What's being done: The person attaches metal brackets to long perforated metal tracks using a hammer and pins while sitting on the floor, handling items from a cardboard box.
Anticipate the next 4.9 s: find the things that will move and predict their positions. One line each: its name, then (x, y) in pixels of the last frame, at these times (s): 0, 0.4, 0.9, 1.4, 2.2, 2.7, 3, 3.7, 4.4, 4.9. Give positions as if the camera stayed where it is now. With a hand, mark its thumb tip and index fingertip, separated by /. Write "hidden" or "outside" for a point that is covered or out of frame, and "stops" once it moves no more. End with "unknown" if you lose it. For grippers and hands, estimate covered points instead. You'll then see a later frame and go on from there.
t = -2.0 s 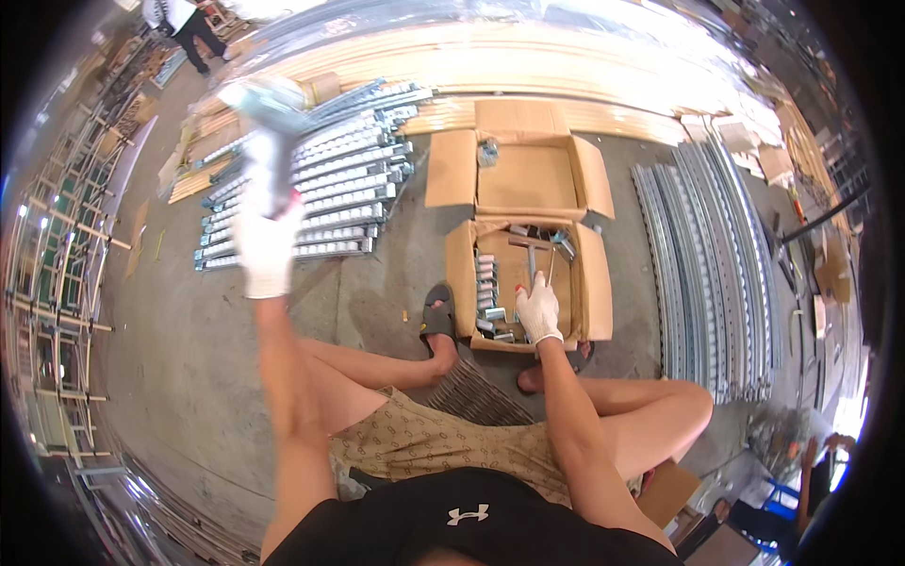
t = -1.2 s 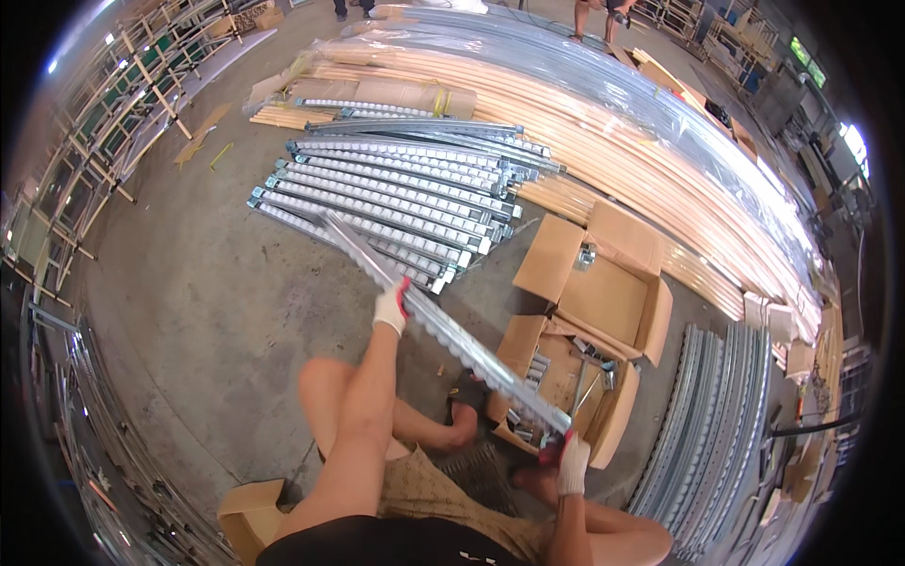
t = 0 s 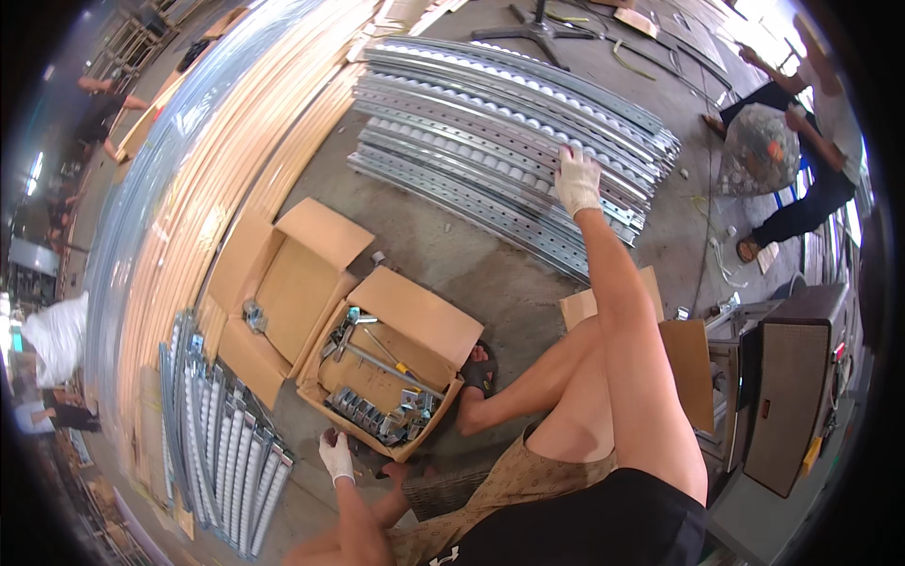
metal roller track: (498, 119) (510, 118) (514, 115) (520, 111) (469, 158) (485, 198) (446, 198) (336, 459) (353, 473) (348, 476)
metal end bracket: hidden hidden hidden hidden hidden hidden hidden hidden (365, 303) (398, 352)
left hand: (340, 434)/(333, 430) (357, 427)/(348, 424) (355, 429)/(341, 429) outside (428, 543)/(422, 543) (373, 542)/(364, 540) outside/(289, 563) (302, 454)/(310, 446) (345, 455)/(321, 460) (390, 411)/(367, 392)
right hand: (560, 168)/(565, 152) (572, 154)/(581, 142) (500, 216)/(500, 203) (636, 175)/(640, 152) (557, 252)/(574, 247) (532, 275)/(528, 282) (495, 276)/(491, 277) (432, 408)/(415, 385) (375, 315)/(370, 304) (399, 374)/(410, 361)

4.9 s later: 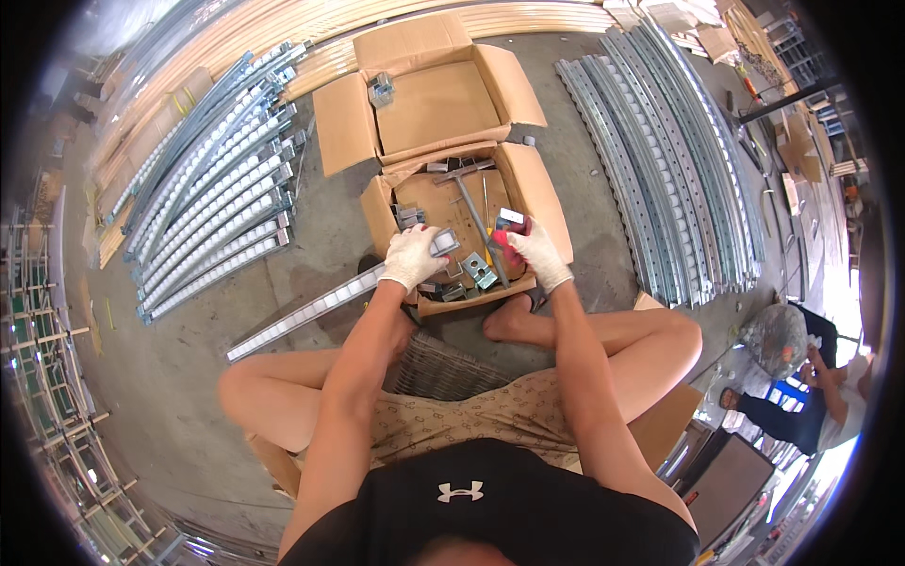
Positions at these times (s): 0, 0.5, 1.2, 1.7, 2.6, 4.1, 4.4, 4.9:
metal roller track: (346, 293) (339, 314) (333, 318) (331, 327) (316, 329) (326, 286) stops
metal-handled hammer: (474, 212) (474, 212) (474, 212) (474, 212) (474, 212) (505, 234) (513, 225) (506, 226)
metal end bracket: (511, 221) (447, 232) (455, 263) (455, 283) (437, 272) (434, 207) (431, 203) (414, 209)
left hand: (446, 263)/(437, 231) (434, 297)/(421, 251) (425, 297)/(416, 247) (440, 307)/(428, 260) (429, 302)/(407, 254) (431, 239)/(406, 203) (425, 239)/(398, 207) (414, 237)/(386, 215)
right hand: (497, 238)/(508, 236) (434, 256)/(443, 232) (453, 288)/(447, 248) (455, 304)/(445, 264) (436, 302)/(421, 255) (541, 287)/(541, 249) (539, 291)/(539, 253) (531, 277)/(528, 247)

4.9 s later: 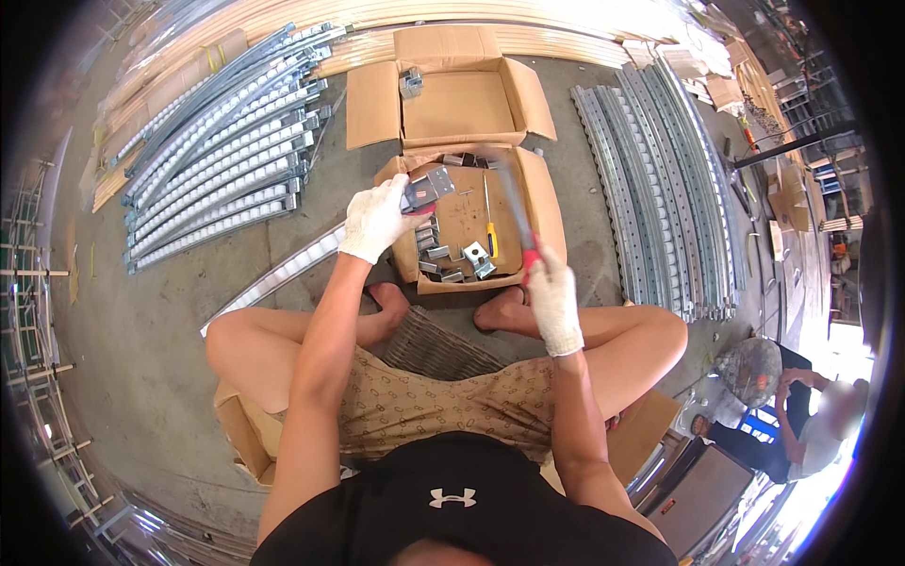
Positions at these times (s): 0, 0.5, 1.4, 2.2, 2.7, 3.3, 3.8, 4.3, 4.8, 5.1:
metal roller track: (328, 245) (331, 266) (338, 263) (338, 252) (320, 220) (207, 212) (369, 254) (361, 260) (365, 262) (379, 242)
metal-handled hammer: (518, 209) (515, 251) (480, 239) (518, 229) (492, 236) (484, 242) (478, 246) stops
metal end bracket: (433, 185) (444, 217) (447, 212) (453, 203) (426, 145) (29, 242) (238, 273) (222, 259) (228, 258) (243, 248)
metal end bracket: hidden hidden hidden hidden hidden hidden hidden (415, 87) (474, 115) (559, 182)
left hand: (428, 212)/(405, 187) (427, 242)/(409, 204) (362, 259)/(362, 238) (375, 249)/(366, 227) (349, 211)/(341, 186) (96, 194)/(106, 200) (302, 256)/(288, 269) (377, 234)/(369, 249) (372, 234)/(366, 245) (466, 238)/(454, 206)
right hand: (534, 261)/(534, 235) (526, 279)/(522, 271) (496, 274)/(495, 260) (504, 271)/(507, 257) (497, 261)/(502, 255) (465, 188)/(447, 191) (524, 212)/(527, 212) (436, 98)/(440, 104) (463, 120)/(473, 124) (553, 190)/(562, 191)

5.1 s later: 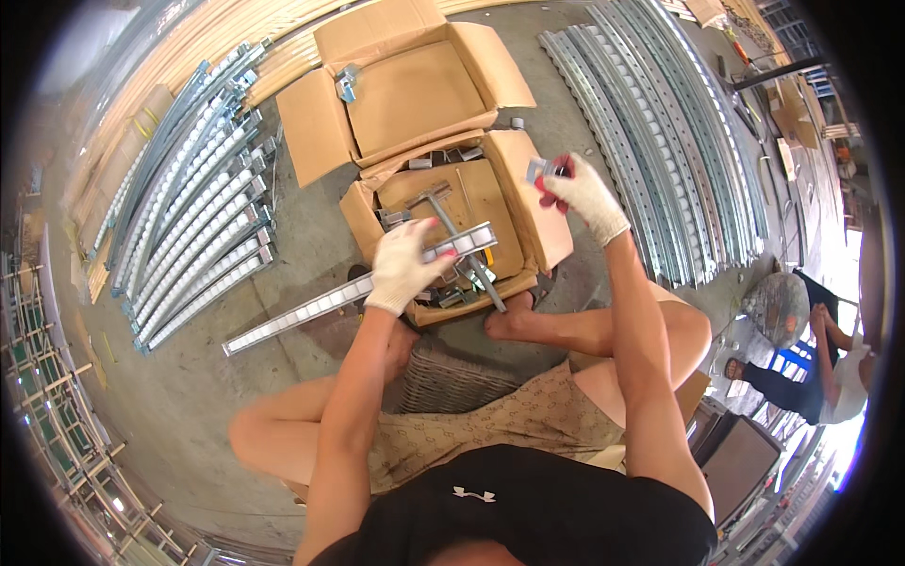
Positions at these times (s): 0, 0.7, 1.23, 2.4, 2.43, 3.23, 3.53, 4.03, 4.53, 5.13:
metal roller track: (361, 287) (359, 311) (355, 312) (340, 325) (340, 326) (341, 331) (340, 335) (330, 333) (322, 323) (333, 312)
metal end bracket: (231, 347) (255, 397) (250, 402) (234, 407) (234, 408) (234, 413) (233, 414) (225, 413) (223, 406) (227, 392)
metal end bracket: (543, 171) (499, 261) (492, 261) (486, 289) (485, 289) (477, 303) (477, 306) (452, 302) (448, 267) (457, 258)
left hand: (452, 256)/(430, 221) (472, 277)/(456, 231) (475, 278)/(451, 227) (472, 282)/(443, 233) (471, 282)/(441, 233) (466, 289)/(434, 242) (465, 293)/(436, 249) (459, 292)/(430, 238) (459, 277)/(435, 217) (464, 267)/(447, 216)
right hand: (538, 180)/(549, 174) (498, 245)/(502, 248) (495, 252)/(501, 226) (493, 280)/(497, 240) (492, 279)/(496, 240) (471, 300)/(481, 252) (473, 294)/(478, 255) (449, 291)/(453, 254) (462, 254)/(459, 194) (458, 232)/(460, 195)

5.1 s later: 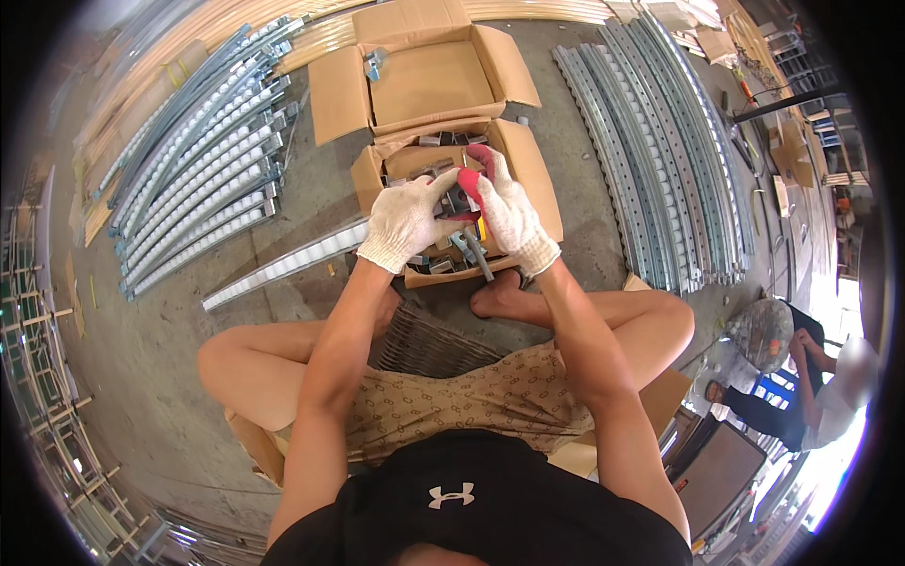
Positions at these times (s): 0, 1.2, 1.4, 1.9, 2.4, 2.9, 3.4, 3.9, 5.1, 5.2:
metal-handled hammer: (471, 241) (532, 226) (622, 211) (495, 237) (555, 221) (485, 236) (529, 206) (490, 244) (525, 261) (564, 260)
metal end bracket: (209, 303) (206, 308) (203, 309) (200, 310) (198, 314) stops
metal end bracket: (461, 198) (464, 171) (459, 170) (450, 177) (447, 184) (443, 181) (439, 187) (442, 189) (456, 186) (449, 182)
left hand: (464, 223)/(456, 172) (455, 202)/(440, 162) (451, 202)/(436, 161) (440, 204)/(429, 169) (437, 212)/(421, 183) (432, 209)/(411, 181) (427, 220)/(407, 189) (430, 219)/(419, 184) (372, 244)/(361, 213) (370, 242)/(355, 212)
right hand: (465, 174)/(470, 153) (541, 281)/(547, 233) (575, 280)/(599, 223) (527, 287)/(535, 236) (528, 283)/(549, 231) (508, 289)/(510, 247) (549, 271)/(538, 247) (488, 269)/(484, 269) (526, 260)/(514, 263) (563, 253)/(545, 258)

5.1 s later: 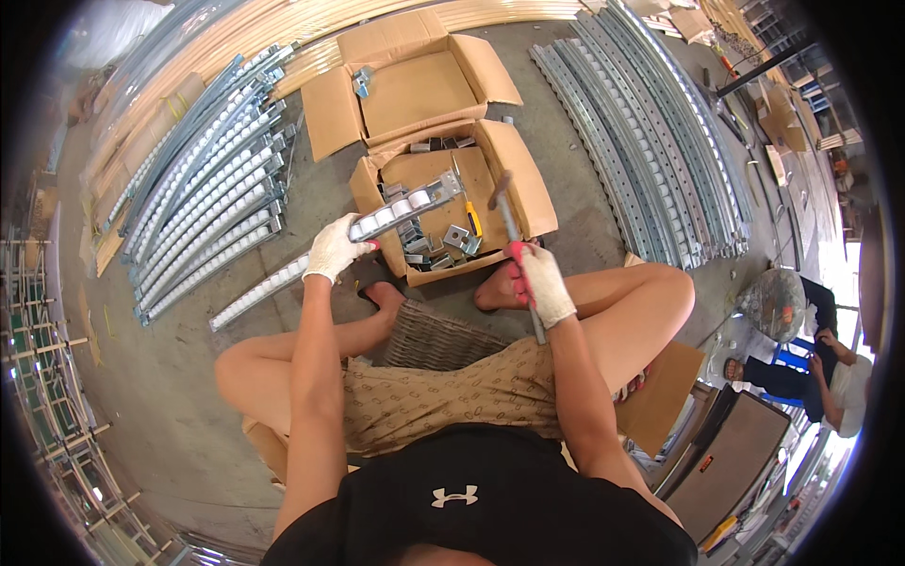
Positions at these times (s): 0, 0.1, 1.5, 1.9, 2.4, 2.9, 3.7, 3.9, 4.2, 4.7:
metal roller track: (332, 248) (330, 247) (327, 239) (318, 257) (316, 267) (323, 264) stops
metal-handled hammer: (516, 243) (551, 234) (473, 249) (456, 252) (454, 205) stops
metal end bracket: (447, 185) (440, 182) (419, 183) (415, 196) (430, 206) (438, 208) (438, 211) (436, 212) (432, 213) (430, 216)
left hand: (373, 247)/(360, 220) (370, 245)/(354, 218) (358, 253)/(340, 222) (362, 254)/(342, 228) (411, 235)/(404, 210) (416, 232)/(422, 206) (414, 233)/(416, 211) (414, 232)/(409, 209) stops
right hand: (520, 246)/(509, 251) (553, 233)/(537, 241) (493, 249)/(482, 272) (459, 252)/(453, 273) (473, 225)/(481, 208) (429, 219)/(445, 200) (425, 218)/(432, 207) (428, 218)/(433, 208) (418, 217)/(430, 210) (421, 223)/(429, 212)

